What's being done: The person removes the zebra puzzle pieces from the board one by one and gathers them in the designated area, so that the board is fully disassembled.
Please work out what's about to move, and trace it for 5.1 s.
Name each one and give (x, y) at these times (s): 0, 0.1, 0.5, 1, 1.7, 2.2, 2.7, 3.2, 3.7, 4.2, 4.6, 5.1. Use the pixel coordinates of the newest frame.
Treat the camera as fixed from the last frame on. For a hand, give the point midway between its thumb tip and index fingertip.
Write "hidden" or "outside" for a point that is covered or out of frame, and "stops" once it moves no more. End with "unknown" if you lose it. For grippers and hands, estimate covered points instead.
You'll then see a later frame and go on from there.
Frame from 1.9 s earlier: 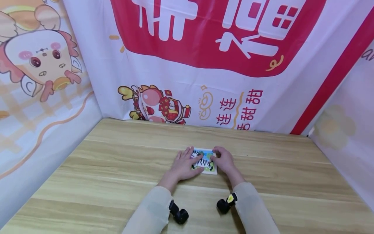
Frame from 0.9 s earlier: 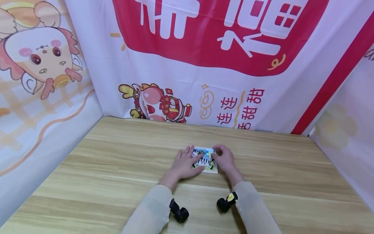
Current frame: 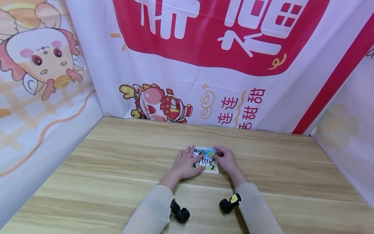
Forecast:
blue and green corner puzzle piece: (211, 152) (211, 152) (214, 151) (222, 147) (245, 148) (261, 150) (268, 153) (268, 157) stops
right hand: (210, 151) (210, 151) (213, 149) (221, 145) (245, 146) (261, 149) (267, 151) (268, 155) (267, 157) (267, 157) (267, 156) (267, 151)

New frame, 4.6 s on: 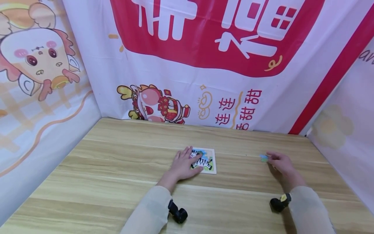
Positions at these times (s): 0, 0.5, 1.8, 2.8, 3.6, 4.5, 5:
right hand: (264, 156) (264, 151) (212, 144) (203, 153) stops

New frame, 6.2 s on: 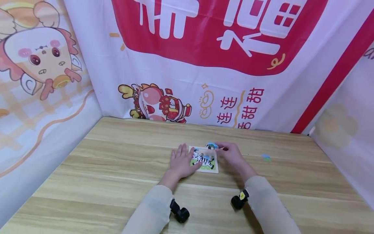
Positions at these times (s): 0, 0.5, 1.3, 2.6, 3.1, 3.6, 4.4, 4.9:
blue and black edge puzzle piece: (212, 146) (229, 145) (252, 146) (253, 155) stops
right hand: (212, 145) (227, 144) (252, 146) (252, 155) (253, 154) (253, 150) (233, 143) (208, 143)

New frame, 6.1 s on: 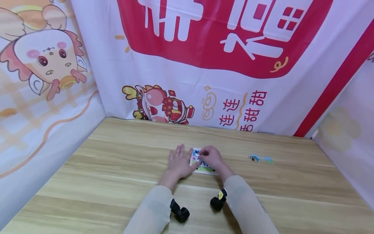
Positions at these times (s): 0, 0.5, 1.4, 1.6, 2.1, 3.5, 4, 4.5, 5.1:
zebra head corner puzzle piece: (197, 154) (197, 154) (197, 154) (197, 154) (197, 153) (199, 152) (209, 147) (224, 147) (240, 150)
right hand: (196, 155) (196, 155) (196, 155) (196, 155) (196, 153) (198, 149) (208, 145) (223, 145) (239, 148)

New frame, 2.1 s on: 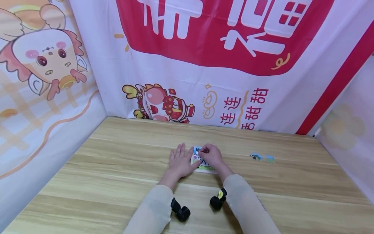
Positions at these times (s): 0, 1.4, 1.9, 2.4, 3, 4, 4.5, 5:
zebra head corner puzzle piece: (198, 152) (200, 151) (209, 146) (225, 145) (242, 148) (241, 154) stops
right hand: (197, 152) (199, 148) (209, 144) (224, 143) (240, 146) (240, 151) (239, 151) (239, 147)

